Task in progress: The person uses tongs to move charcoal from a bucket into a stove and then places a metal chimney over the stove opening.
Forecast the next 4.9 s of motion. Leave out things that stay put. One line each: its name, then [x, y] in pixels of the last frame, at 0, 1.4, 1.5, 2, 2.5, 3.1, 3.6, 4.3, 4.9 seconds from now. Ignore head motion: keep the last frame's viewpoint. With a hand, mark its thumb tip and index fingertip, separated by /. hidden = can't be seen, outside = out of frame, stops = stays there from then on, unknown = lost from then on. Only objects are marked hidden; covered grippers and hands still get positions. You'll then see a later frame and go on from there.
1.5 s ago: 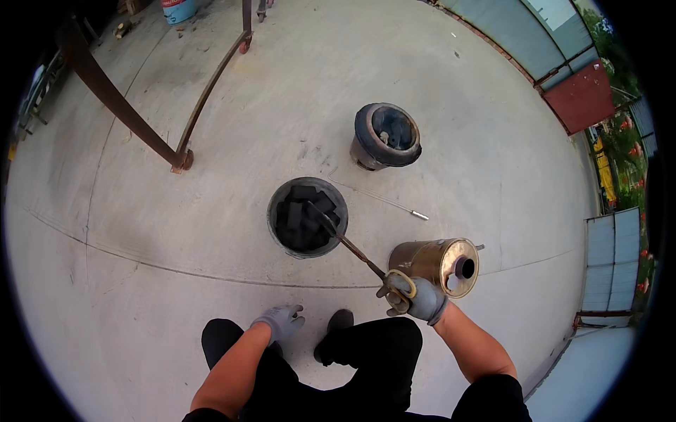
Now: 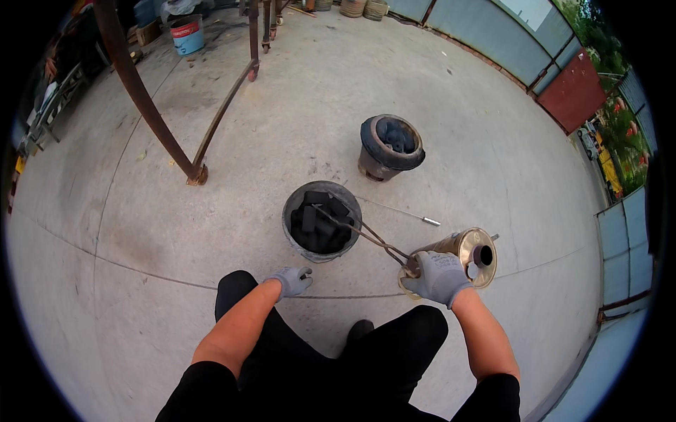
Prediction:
long metal tongs: [374, 241] [434, 183] [431, 180] [376, 252] [370, 255] [422, 162] [402, 218] [375, 235] [425, 199]
black charcoal piece: [322, 210] [415, 148] [405, 146] hidden hidden hidden hidden hidden hidden
black charcoal piece: hidden hidden hidden [310, 222] [309, 203] [401, 145] hidden hidden hidden
black charcoal piece: hidden hidden hidden hidden hidden hidden [340, 223] [340, 224] [354, 162]
left hand: [312, 282]/[309, 273] [312, 284]/[310, 275] [311, 283]/[309, 273] [310, 286]/[308, 277] [308, 285]/[308, 274] [298, 287]/[295, 276] [307, 290]/[306, 279] [309, 286]/[307, 275] [311, 285]/[310, 274]
right hand: [406, 279]/[423, 267] [439, 210]/[449, 219] [437, 211]/[448, 219] [416, 285]/[429, 284] [404, 287]/[407, 297] [426, 184]/[435, 185] [441, 257]/[451, 250] [414, 251]/[420, 245] [471, 236]/[487, 225]

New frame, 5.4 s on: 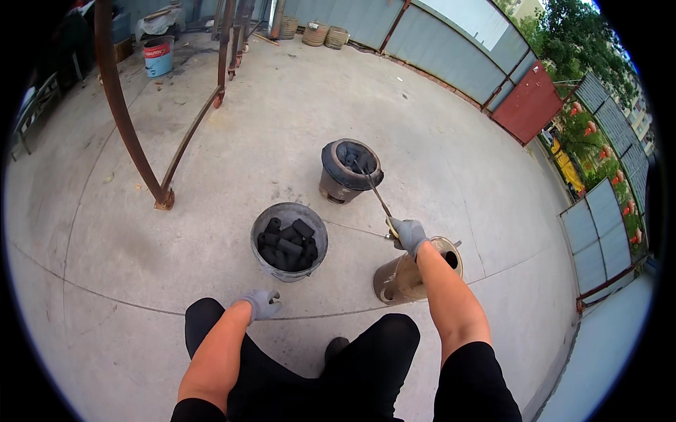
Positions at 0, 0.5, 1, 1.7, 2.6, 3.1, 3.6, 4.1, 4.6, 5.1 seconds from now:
long metal tongs: [378, 196] [381, 200] [355, 248] [332, 266] [382, 194] [381, 199] [388, 199] [354, 237] [341, 248] [354, 248]
black charcoal piece: [289, 247] [289, 247] [289, 247] [287, 248] [371, 161] [369, 162] [371, 164] hidden hidden hidden
left hand: [282, 307]/[277, 296] [280, 308]/[276, 298] [279, 309]/[276, 300] [279, 308]/[276, 298] [267, 310]/[263, 301] [272, 310]/[267, 301] [276, 308]/[270, 300] [277, 308]/[272, 300] stops
right hand: [389, 218]/[390, 233] [390, 220]/[399, 233] [402, 267]/[406, 267] [366, 285]/[381, 279] [388, 215]/[389, 229] [387, 221]/[386, 235] [392, 223]/[403, 232] [392, 269]/[401, 256] [375, 268]/[390, 263] [400, 271]/[403, 268]

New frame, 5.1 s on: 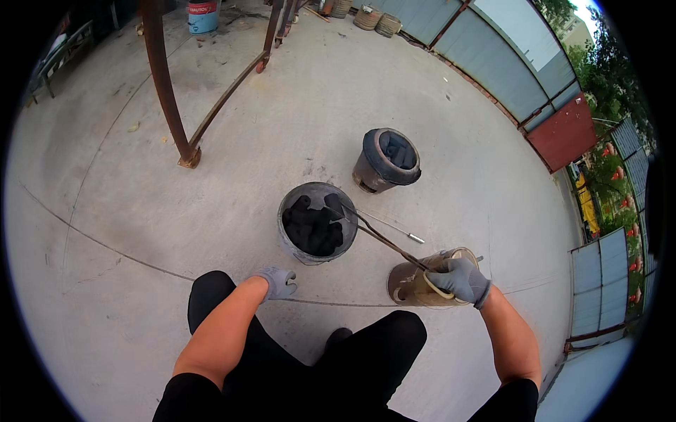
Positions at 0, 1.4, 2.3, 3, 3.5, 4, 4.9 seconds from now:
long metal tongs: [389, 244] [405, 175] [369, 255] [353, 221] [397, 231] [437, 196] [404, 196]
black charcoal piece: [334, 205] [391, 146] hidden hidden hidden hidden hidden
black charcoal piece: hidden hidden [313, 219] [315, 216] [326, 208] [417, 138] hidden
right hand: [430, 277]/[431, 274] [418, 176]/[406, 184] [408, 288]/[420, 275] [381, 226]/[383, 225] [439, 251]/[448, 247] [444, 222]/[439, 234] [405, 209]/[401, 222]

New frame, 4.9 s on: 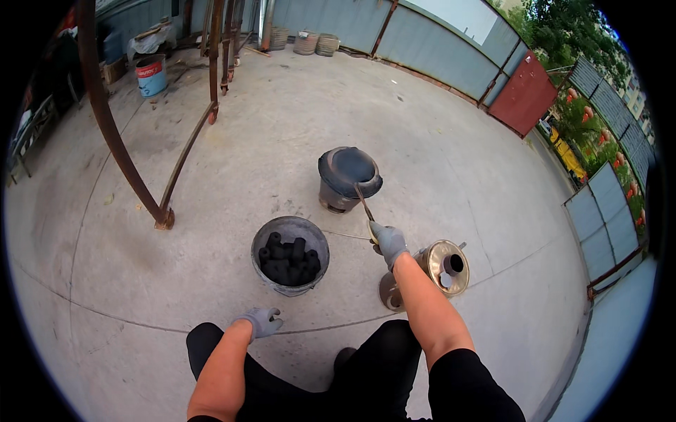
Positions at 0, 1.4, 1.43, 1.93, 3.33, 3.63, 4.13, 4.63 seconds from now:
long metal tongs: [367, 209] [366, 202] [366, 202] [368, 208] [330, 272] [352, 263] [399, 197] [390, 193]
short black charcoal piece: hidden hidden hidden hidden [280, 255] [285, 228] [381, 156] [377, 163]
right hand: [371, 221]/[371, 235] [373, 229]/[382, 240] [372, 230]/[382, 240] [379, 232]/[388, 241] [360, 288]/[377, 283] [391, 286]/[399, 288] [407, 213]/[407, 229] [389, 210]/[392, 223]

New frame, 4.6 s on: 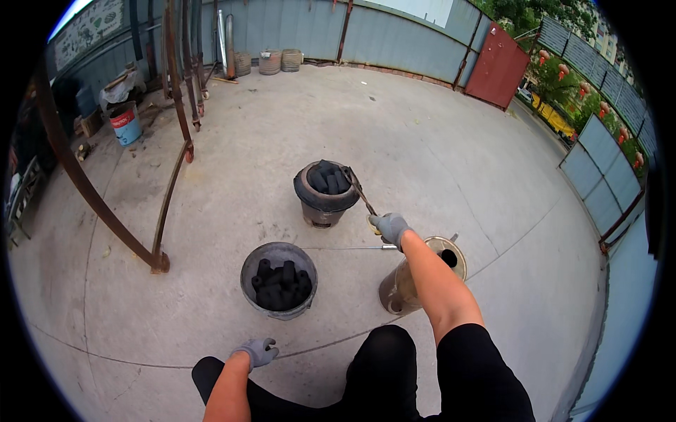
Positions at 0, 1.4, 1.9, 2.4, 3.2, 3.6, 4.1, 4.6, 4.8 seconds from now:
long metal tongs: [365, 200] [330, 267] [329, 286] [305, 284] [344, 258] [361, 192] [362, 192] [366, 194] [368, 191]
black charcoal piece: [288, 272] [288, 272] [288, 272] [284, 273] [289, 231] [327, 165] [333, 179] [327, 183] [326, 183]
right hand: [368, 218]/[374, 230] [376, 284]/[386, 280] [369, 297]/[385, 293] [323, 290]/[345, 298] [391, 282]/[387, 283] [382, 216]/[394, 207] [386, 209]/[393, 203] [393, 211]/[406, 202] [394, 211]/[409, 204]

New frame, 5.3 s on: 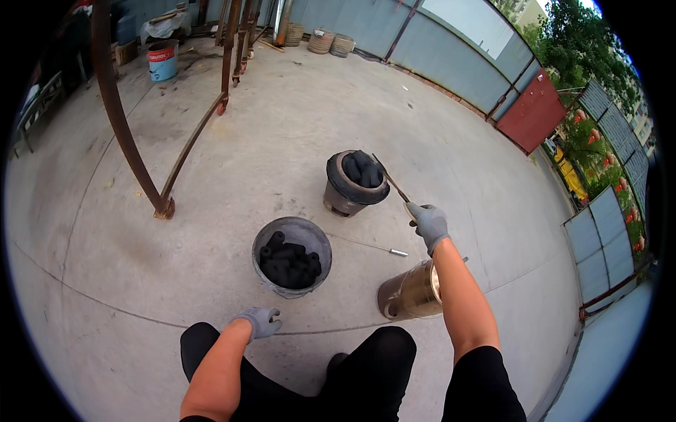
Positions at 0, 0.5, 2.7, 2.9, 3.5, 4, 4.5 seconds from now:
long metal tongs: [398, 190] [381, 190] [391, 194] [383, 209] [376, 209] [384, 214] [342, 239]
right hand: [408, 204]/[413, 215] [410, 216]/[402, 226] [402, 227]/[413, 241] [396, 233]/[408, 234] [387, 234]/[396, 239] [399, 249]/[407, 257] [366, 269]/[355, 286]

